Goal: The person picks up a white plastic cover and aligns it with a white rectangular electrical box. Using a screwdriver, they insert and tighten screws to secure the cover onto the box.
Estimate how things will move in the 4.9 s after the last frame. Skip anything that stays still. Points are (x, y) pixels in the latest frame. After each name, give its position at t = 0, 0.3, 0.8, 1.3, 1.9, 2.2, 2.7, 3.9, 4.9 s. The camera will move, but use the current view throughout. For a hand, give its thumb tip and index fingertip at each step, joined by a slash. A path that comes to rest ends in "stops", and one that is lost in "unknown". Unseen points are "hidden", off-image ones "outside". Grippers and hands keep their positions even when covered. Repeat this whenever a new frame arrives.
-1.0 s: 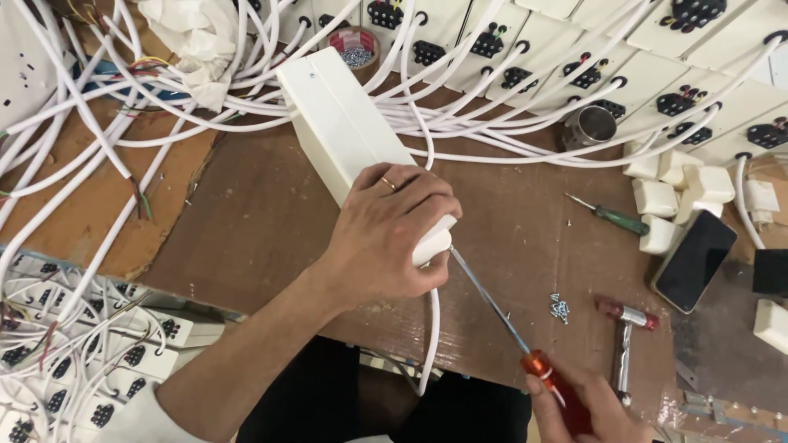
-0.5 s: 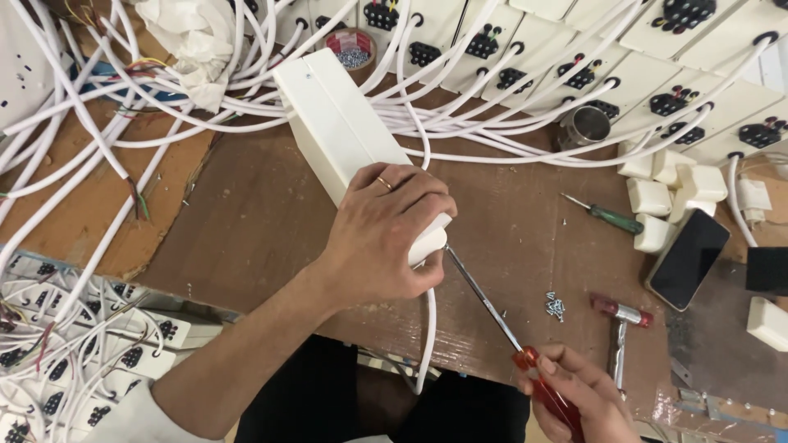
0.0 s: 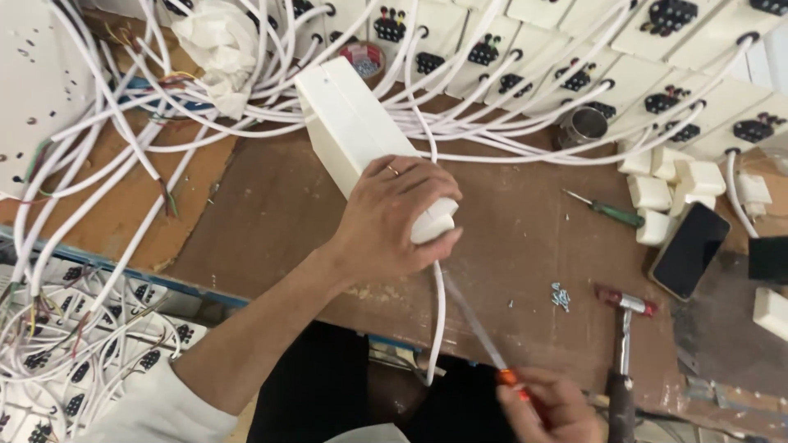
white rectangular electrical box: (372, 150) (372, 155) (370, 157) (366, 155) (365, 157) (364, 160) (366, 155) (370, 166) (368, 165)
long red-handled screwdriver: (495, 357) (464, 358) (465, 357) (467, 359) (465, 364) (473, 357) (467, 362) (461, 356) (464, 352)
left hand: (452, 238)/(451, 202) (446, 222)/(449, 204) (443, 214)/(447, 204) (439, 215)/(444, 207) (438, 215)/(445, 205) (434, 220)/(443, 208) (434, 218)/(444, 205) (347, 111)/(303, 73) (341, 110)/(296, 70)
right hand: (514, 386)/(521, 373) (479, 394)/(492, 375) (473, 390)/(487, 374) (484, 381)/(481, 368) (489, 374)/(467, 386) (479, 395)/(492, 371) (487, 374)/(471, 380) (477, 389)/(492, 381) (476, 376)/(480, 353)

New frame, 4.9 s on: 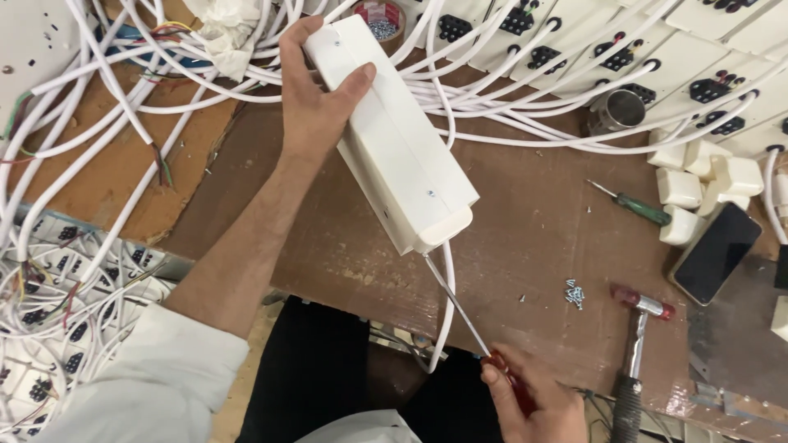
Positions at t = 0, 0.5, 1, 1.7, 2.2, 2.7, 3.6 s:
long red-handled screwdriver: (480, 343) (482, 350) (529, 323) (535, 306) (536, 307) (552, 263) (544, 215)
right hand: (491, 367)/(496, 344) (504, 360)/(487, 361) (540, 371)/(552, 343) (545, 344)/(555, 315) (553, 341)/(551, 316) (543, 302)/(558, 277) (461, 218)/(443, 225)

